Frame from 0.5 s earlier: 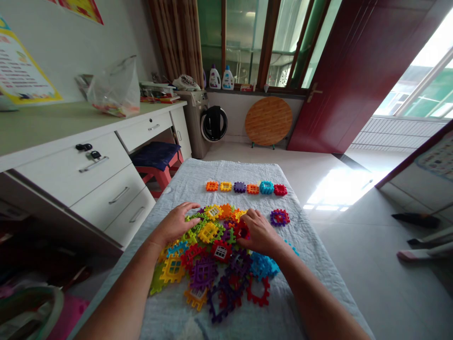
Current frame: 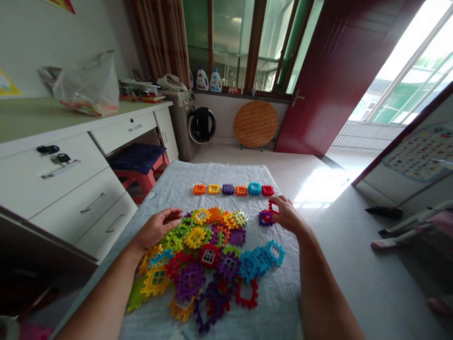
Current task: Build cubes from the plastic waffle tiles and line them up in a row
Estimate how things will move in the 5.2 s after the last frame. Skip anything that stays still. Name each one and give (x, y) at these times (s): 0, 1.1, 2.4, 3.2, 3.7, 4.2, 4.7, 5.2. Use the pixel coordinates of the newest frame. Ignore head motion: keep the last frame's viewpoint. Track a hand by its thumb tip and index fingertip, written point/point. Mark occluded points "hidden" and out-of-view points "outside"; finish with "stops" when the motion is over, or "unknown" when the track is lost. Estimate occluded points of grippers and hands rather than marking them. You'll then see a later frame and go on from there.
red waffle tile: (273, 207) (268, 214) (267, 189) stops
red waffle tile: (266, 222) (268, 217) (266, 189) (265, 189) hidden hidden hidden hidden
purple frame tile: (266, 217) (266, 217) (266, 217) (266, 217) (266, 217) (253, 215) (256, 215) (259, 217)
right hand: (276, 215)/(268, 202) (267, 221)/(264, 210) (270, 194)/(266, 185) (268, 198)/(264, 187) (263, 204)/(259, 196) (254, 221)/(252, 217) (260, 211)/(258, 204) (260, 224)/(256, 214)

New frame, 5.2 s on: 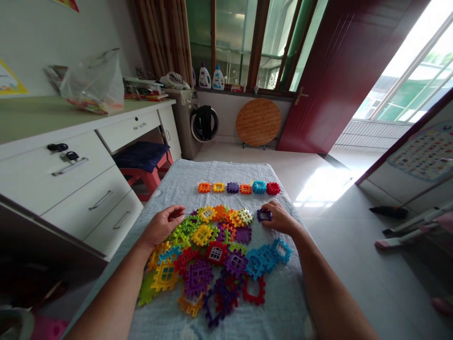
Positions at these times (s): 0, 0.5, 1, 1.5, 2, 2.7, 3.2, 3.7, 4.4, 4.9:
purple frame tile: (265, 215) (243, 190) (232, 187) stops
green tile with white window: (245, 216) (245, 216) (245, 216) (245, 216) (248, 214) (252, 210) stops
green waffle tile: hidden hidden hidden hidden hidden hidden hidden (234, 219) (258, 201) (254, 211)
right hand: (265, 222)/(261, 212) (243, 196)/(241, 186) (232, 192)/(231, 183) (239, 207)/(235, 195) (247, 223)/(243, 208) (247, 216)/(252, 204) (228, 247)/(218, 232) (241, 226)/(231, 213) (255, 208)/(255, 196) (254, 219)/(252, 207)

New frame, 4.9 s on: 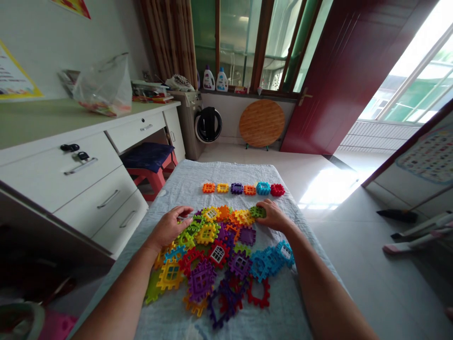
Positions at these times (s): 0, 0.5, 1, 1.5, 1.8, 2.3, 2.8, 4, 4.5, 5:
green tile with white window: (258, 213) (233, 221) (229, 221) (225, 218) (198, 191) (199, 189) (198, 187) (199, 187) hidden hidden
green waffle tile: (258, 212) (233, 220) (229, 219) (225, 217) (198, 190) (199, 188) (198, 185) (199, 186) hidden hidden
left hand: (193, 219)/(193, 211) (220, 228)/(224, 207) (227, 232)/(229, 216) (223, 226)/(230, 210) (199, 198)/(200, 187) (195, 197)/(200, 185) (192, 192)/(200, 183) (191, 192)/(201, 184) (201, 194)/(209, 180) (207, 193)/(210, 187)
right hand: (258, 220)/(256, 207) (235, 230)/(231, 205) (230, 234)/(232, 203) (231, 228)/(230, 209) (253, 207)/(253, 195) (265, 207)/(263, 201) stops

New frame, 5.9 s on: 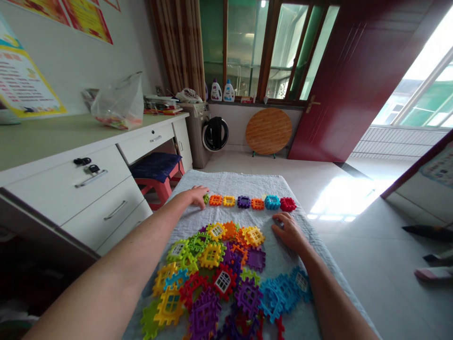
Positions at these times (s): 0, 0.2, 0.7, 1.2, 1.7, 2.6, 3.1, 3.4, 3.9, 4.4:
yellow tile with white window: (216, 230) (216, 230) (216, 230) (216, 230) (217, 229) (260, 234) (258, 235) (262, 232) (260, 234) (258, 234)
left hand: (204, 209)/(211, 193) (199, 207)/(207, 197) (200, 206)/(209, 188) (198, 240)/(206, 223) (184, 229)/(187, 222) (187, 233)/(188, 225) stops
right hand: (274, 226)/(272, 219) (274, 226)/(272, 219) (274, 226)/(271, 219) (271, 226)/(269, 218) (222, 239)/(210, 220) (262, 246)/(253, 230) (261, 246)/(251, 231) (261, 244)/(257, 228) (260, 246)/(252, 229) (258, 244)/(250, 233)

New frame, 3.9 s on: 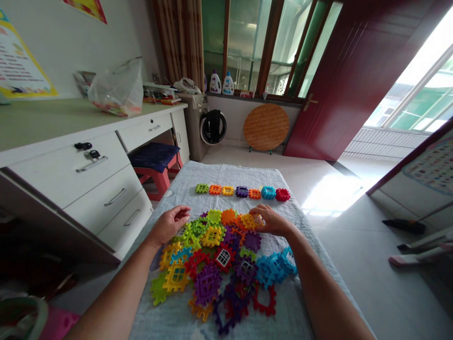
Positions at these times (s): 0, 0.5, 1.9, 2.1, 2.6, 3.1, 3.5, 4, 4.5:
yellow tile with white window: (256, 221) (255, 221) (262, 216) (263, 216) (262, 216) (261, 212) (230, 189) (228, 189) (227, 190)
right hand: (257, 230)/(249, 215) (255, 227)/(248, 218) (259, 224)/(260, 213) (260, 223)/(261, 211) (259, 222)/(260, 211) (258, 218)/(261, 209) (229, 197)/(231, 185) (227, 197)/(228, 184) (228, 197)/(225, 181)

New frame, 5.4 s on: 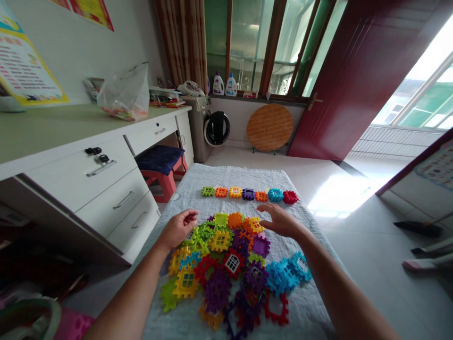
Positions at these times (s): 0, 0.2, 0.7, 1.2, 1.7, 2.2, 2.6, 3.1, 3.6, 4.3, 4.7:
yellow tile with white window: (255, 225) (255, 225) (263, 226) (266, 229) (271, 234) stops
orange waffle tile: (235, 220) (235, 220) (235, 220) (235, 219) (259, 214) (261, 218) (251, 224) (255, 219) (257, 219) (263, 215) (262, 215)
orange frame tile: (245, 227) (245, 227) (245, 227) (245, 227) (245, 227) (245, 227) (251, 227) (256, 222) (257, 221) (264, 217) (263, 217)
right hand: (262, 221)/(255, 209) (261, 232)/(253, 218) (259, 231)/(257, 220) (237, 227)/(231, 212) (257, 219)/(258, 212) (264, 227)/(259, 217) (251, 231)/(252, 224) (260, 215)/(255, 216) (257, 228)/(257, 216) (264, 221)/(263, 209) (262, 223)/(262, 212)

